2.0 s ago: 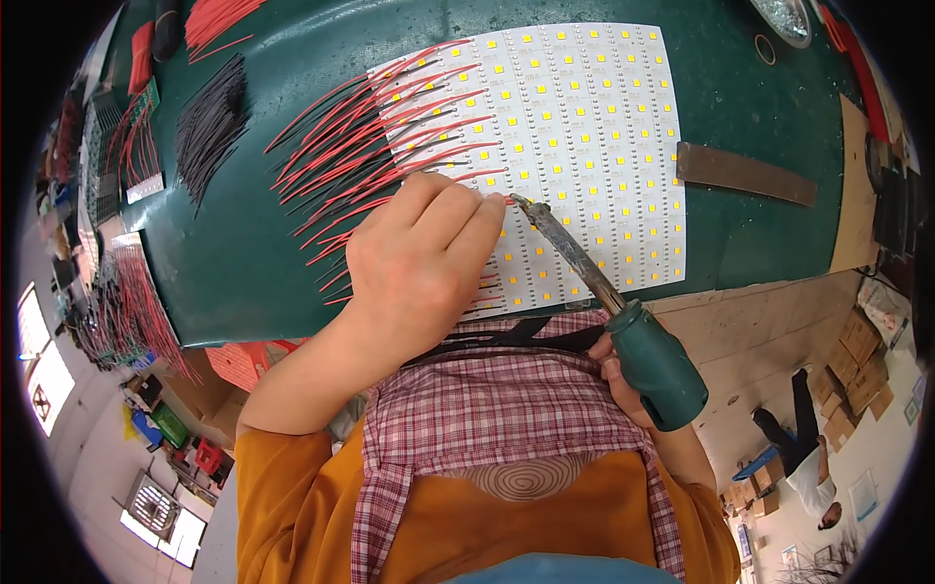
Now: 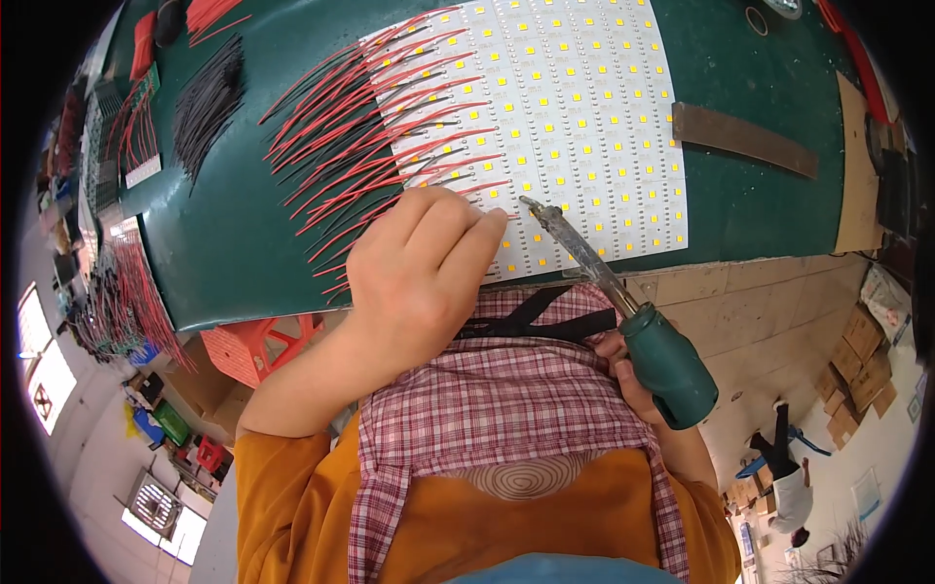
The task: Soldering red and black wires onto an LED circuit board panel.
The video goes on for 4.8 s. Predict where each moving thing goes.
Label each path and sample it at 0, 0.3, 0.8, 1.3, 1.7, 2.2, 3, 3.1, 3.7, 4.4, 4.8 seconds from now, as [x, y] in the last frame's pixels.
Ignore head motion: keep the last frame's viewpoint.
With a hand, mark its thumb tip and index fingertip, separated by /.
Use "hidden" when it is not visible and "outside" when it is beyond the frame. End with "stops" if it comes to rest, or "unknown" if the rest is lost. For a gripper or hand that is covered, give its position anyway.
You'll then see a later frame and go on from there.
green soldering gun: [649, 334] [640, 336] [662, 326] [680, 301] [671, 310] [686, 321] [687, 322] [685, 318] [671, 353] [681, 352] [680, 363]
left hand: [476, 242]/[495, 206] [466, 233]/[493, 212] [477, 244]/[488, 217] [326, 91]/[331, 60] [228, 27]/[236, 13] outside unknown
right hand: [604, 358]/[606, 343] [604, 353]/[605, 342] [613, 357]/[611, 333] [630, 342]/[633, 305] [625, 343]/[628, 303] [627, 354]/[629, 332] [631, 356]/[632, 330] [629, 357]/[630, 330] [620, 381]/[622, 365] [625, 387]/[629, 363] [627, 391]/[624, 373]

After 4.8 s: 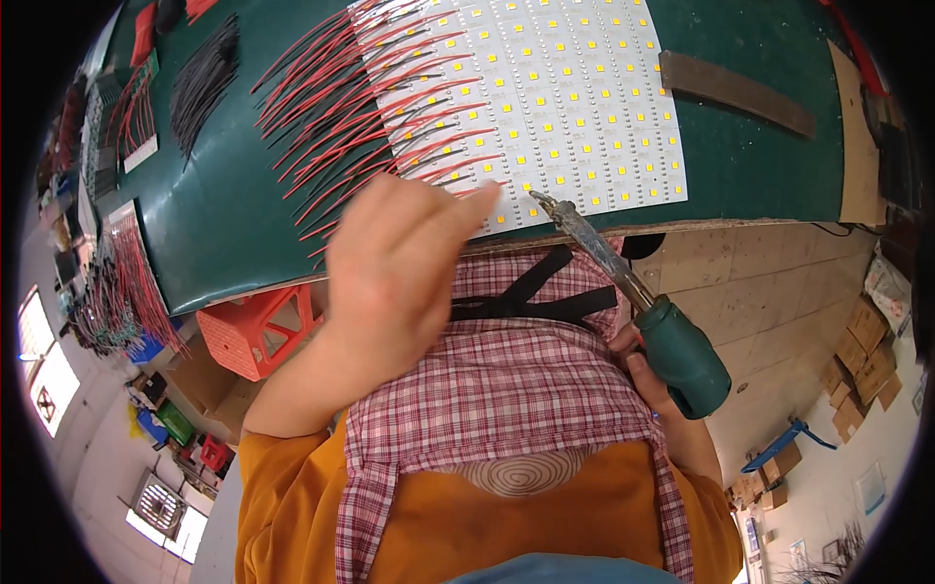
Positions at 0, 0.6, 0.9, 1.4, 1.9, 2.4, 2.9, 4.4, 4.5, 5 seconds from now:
green soldering gun: [663, 323] [644, 329] [664, 326] [674, 259] [694, 242] [680, 235] [670, 236] [663, 244] [671, 240] [681, 248]
small bunch of black wires: hidden hidden hidden hidden [210, 60] [212, 63] [212, 55] [157, 126] [162, 127] [168, 189]
pair of short red wires: [470, 196] [494, 219] [484, 219] [469, 219] [454, 219] stops
left hand: [461, 221]/[483, 199] [486, 219]/[486, 214] [487, 213]/[487, 207] [514, 226]/[507, 217] [192, 82]/[197, 72] [216, 66]/[215, 56] [208, 60]/[207, 55] [159, 121]/[177, 108] [161, 136]/[166, 133] [204, 186]/[199, 191]
right hand: [611, 354]/[606, 333] [611, 349]/[616, 330] [608, 356]/[609, 334] [634, 306]/[629, 285] [643, 293]/[649, 253] [632, 291]/[637, 249] [623, 287]/[625, 250] [618, 289]/[620, 261] [621, 287]/[623, 262] [629, 290]/[626, 266]

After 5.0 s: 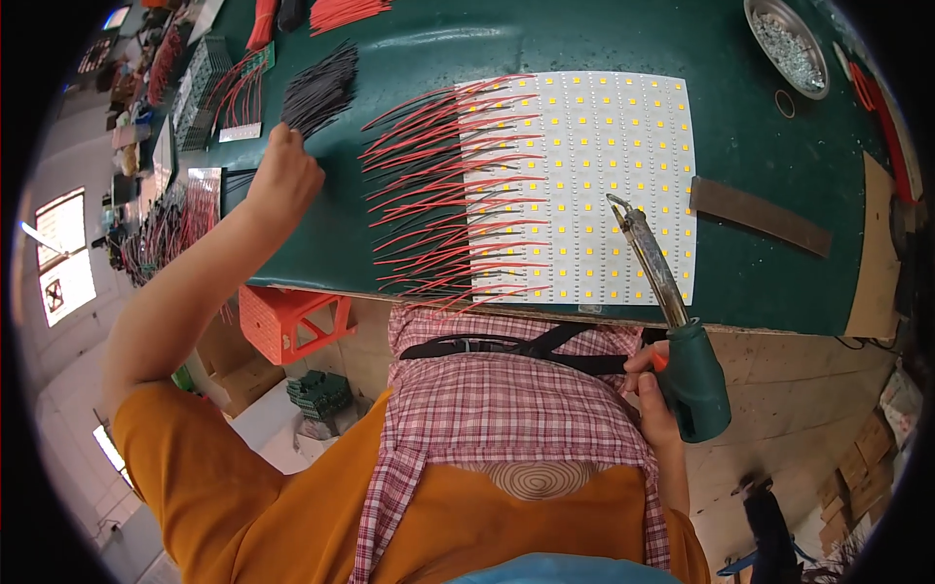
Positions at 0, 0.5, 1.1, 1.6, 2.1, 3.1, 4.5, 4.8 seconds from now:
green soldering gun: [688, 346] [695, 318] [678, 272] [666, 291] [694, 277] [658, 300] [677, 314] [665, 324]
small bunch of black wires: [259, 171] [261, 121] [541, 113] [543, 119] [543, 119] [550, 135] [551, 152] [548, 170]
left hand: [292, 180]/[285, 182] [265, 119]/[269, 99] [513, 122]/[529, 99] [511, 133]/[533, 103] [512, 134]/[530, 107] [513, 152]/[537, 121] [519, 174]/[535, 146] [513, 173]/[538, 147]
right hand: [635, 373]/[637, 352] [639, 361]/[645, 328] [614, 322]/[618, 289] [620, 323]/[625, 314] [627, 327]/[626, 302] [611, 347]/[618, 316] [614, 357]/[616, 326] [616, 354]/[619, 332]

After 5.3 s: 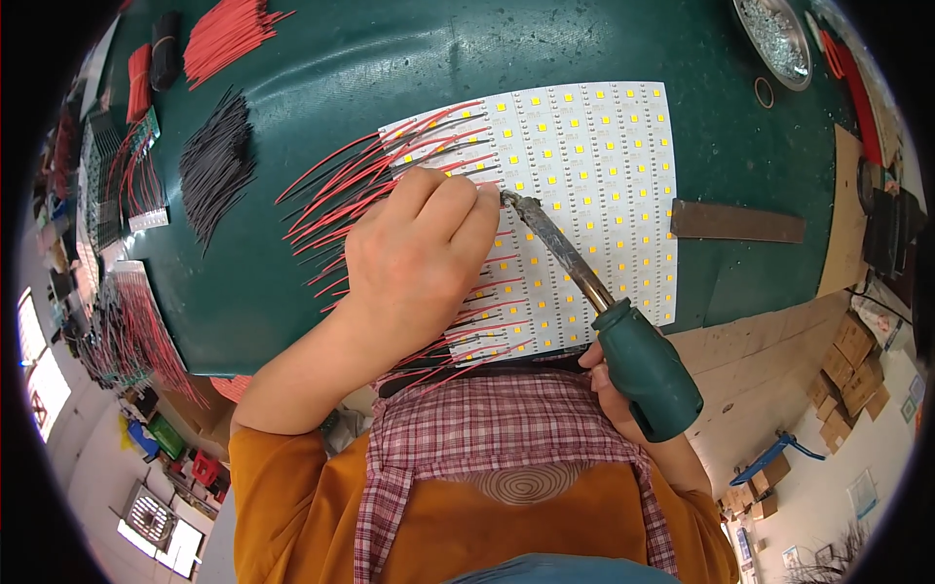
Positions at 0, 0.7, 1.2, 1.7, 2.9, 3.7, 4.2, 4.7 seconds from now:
small bunch of black wires: [501, 200] [499, 223] [501, 211] [497, 206] [502, 222] [502, 238] [500, 238] [490, 250]
left hand: [469, 228]/[489, 189] [457, 231]/[484, 209] [470, 241]/[489, 205] [462, 230]/[482, 200] [469, 246]/[492, 219] [469, 266]/[485, 236] [468, 257]/[492, 233] [453, 260]/[481, 240]
right hand: [597, 363]/[594, 350] [593, 362]/[593, 343] [593, 362]/[589, 348] [596, 362]/[597, 332] [588, 368]/[589, 347] [586, 374]/[588, 353] [586, 374]/[587, 357] [587, 375]/[586, 349]

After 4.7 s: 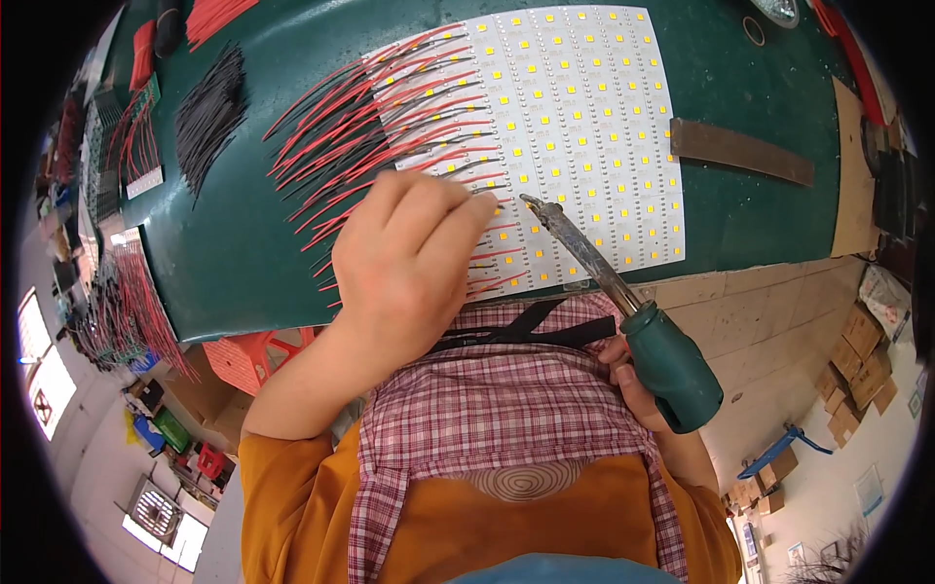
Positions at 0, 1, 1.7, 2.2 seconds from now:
small bunch of black wires: [497, 212] [505, 213] [509, 226] hidden
left hand: [456, 223]/[486, 198] [471, 232]/[498, 207] [475, 248]/[500, 226] [473, 250]/[494, 225]

